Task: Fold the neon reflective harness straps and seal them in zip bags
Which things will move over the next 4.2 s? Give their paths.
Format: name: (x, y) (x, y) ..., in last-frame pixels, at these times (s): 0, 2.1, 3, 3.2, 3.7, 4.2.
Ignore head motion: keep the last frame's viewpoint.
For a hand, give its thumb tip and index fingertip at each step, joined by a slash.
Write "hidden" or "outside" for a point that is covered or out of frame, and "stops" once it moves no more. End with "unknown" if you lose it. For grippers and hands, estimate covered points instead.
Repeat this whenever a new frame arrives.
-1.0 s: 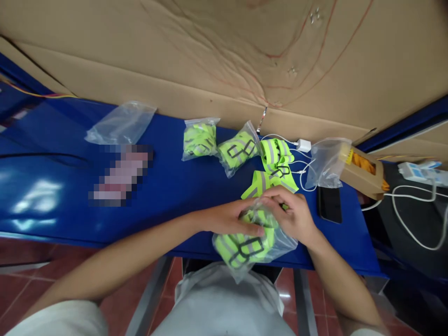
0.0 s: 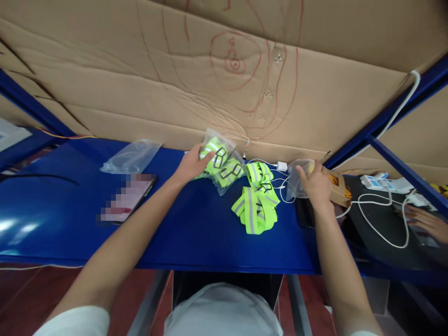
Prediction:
neon reflective harness with black buckle: (255, 209) (247, 184) (241, 211) (240, 216) (238, 225) (233, 223)
empty clear zip bag: (301, 178) (285, 189) stops
left hand: (217, 152)/(209, 146) (228, 181)/(233, 174) (243, 215)/(243, 175) (241, 211)/(246, 188) (241, 195)/(243, 187) (237, 187)/(237, 188)
right hand: (298, 168)/(314, 161) (265, 187)/(267, 173) (247, 199)/(251, 189) (250, 200)/(249, 185) (249, 196)/(250, 188) (254, 197)/(256, 178)

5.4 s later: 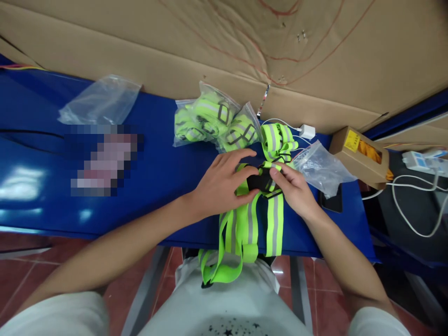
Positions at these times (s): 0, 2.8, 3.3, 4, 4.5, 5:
neon reflective harness with black buckle: (251, 207) hidden hidden (256, 184) (250, 201) (260, 219)

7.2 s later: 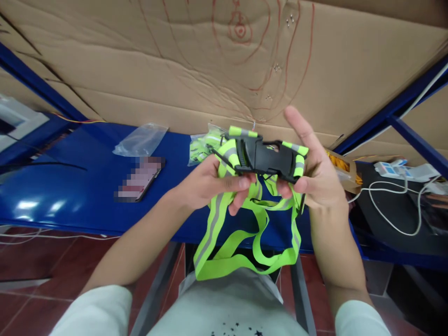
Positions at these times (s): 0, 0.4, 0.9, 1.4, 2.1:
neon reflective harness with black buckle: (259, 179) (260, 156) (250, 164) (255, 153) (249, 165)
left hand: (252, 188)/(254, 188) (278, 154)/(275, 139) (266, 145)/(264, 125) (268, 147)/(280, 144) (254, 154)/(265, 144)
right hand: (293, 189)/(284, 113) (274, 133)/(294, 79) (266, 132)/(265, 116) (278, 129)/(274, 115) (271, 145)/(271, 106)

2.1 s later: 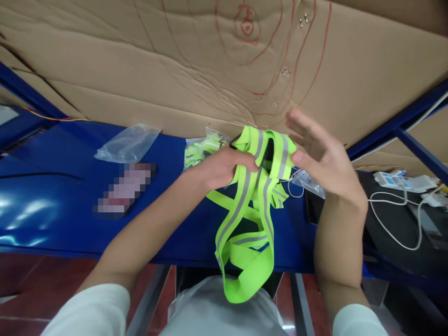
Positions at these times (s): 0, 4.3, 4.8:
neon reflective harness with black buckle: (256, 182) (261, 183) (263, 175)
left hand: (262, 170)/(274, 158) (277, 164)/(284, 166) (266, 176)/(271, 128)
right hand: (284, 162)/(284, 116) (276, 168)/(260, 143) (271, 166)/(265, 141)

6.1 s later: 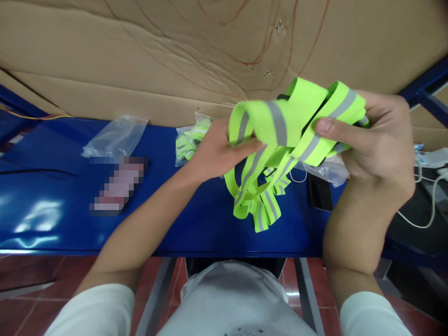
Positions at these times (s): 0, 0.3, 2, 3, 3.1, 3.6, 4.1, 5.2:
neon reflective harness with black buckle: (287, 133) (281, 138) (250, 161) (262, 155) (263, 155) (274, 139) (235, 138) (254, 156)
left hand: (271, 145)/(261, 142) (278, 171)/(282, 124) (271, 119)/(281, 130) (274, 172)/(275, 120) (274, 170)/(276, 127) (283, 174)/(286, 164) unknown
right hand: (313, 123)/(316, 108) (294, 129)/(295, 111) (263, 165)/(242, 141) (257, 161)/(252, 135) (257, 157)/(254, 138) (270, 140)/(272, 113) (265, 150)/(235, 127) (251, 153)/(247, 131)

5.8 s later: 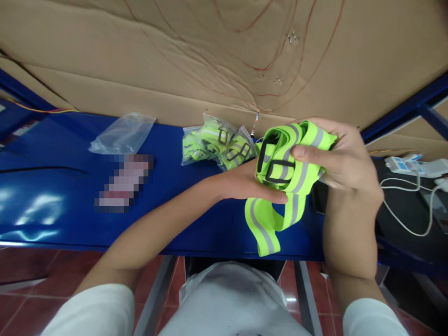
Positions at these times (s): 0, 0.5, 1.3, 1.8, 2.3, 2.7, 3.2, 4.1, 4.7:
neon reflective harness with black buckle: (288, 161) (291, 157) (285, 159) (256, 137) (268, 133) (264, 135) (264, 133) (243, 166) (251, 176)
empty clear zip bag: (345, 172) (345, 172) (345, 172) (345, 172) (345, 172) (345, 172) (345, 172) (337, 164) (339, 168)
left hand: (294, 207)/(303, 182) (295, 194)/(299, 177) (296, 176)/(303, 163) (262, 114)/(274, 106) (278, 153)/(268, 90) (271, 152)/(269, 118) (264, 113)/(267, 111) (250, 176)/(236, 151) (254, 189)/(244, 162)
right hand: (287, 157)/(284, 131) (290, 148)/(292, 123) (290, 160)/(288, 139) (255, 176)/(236, 144) unknown

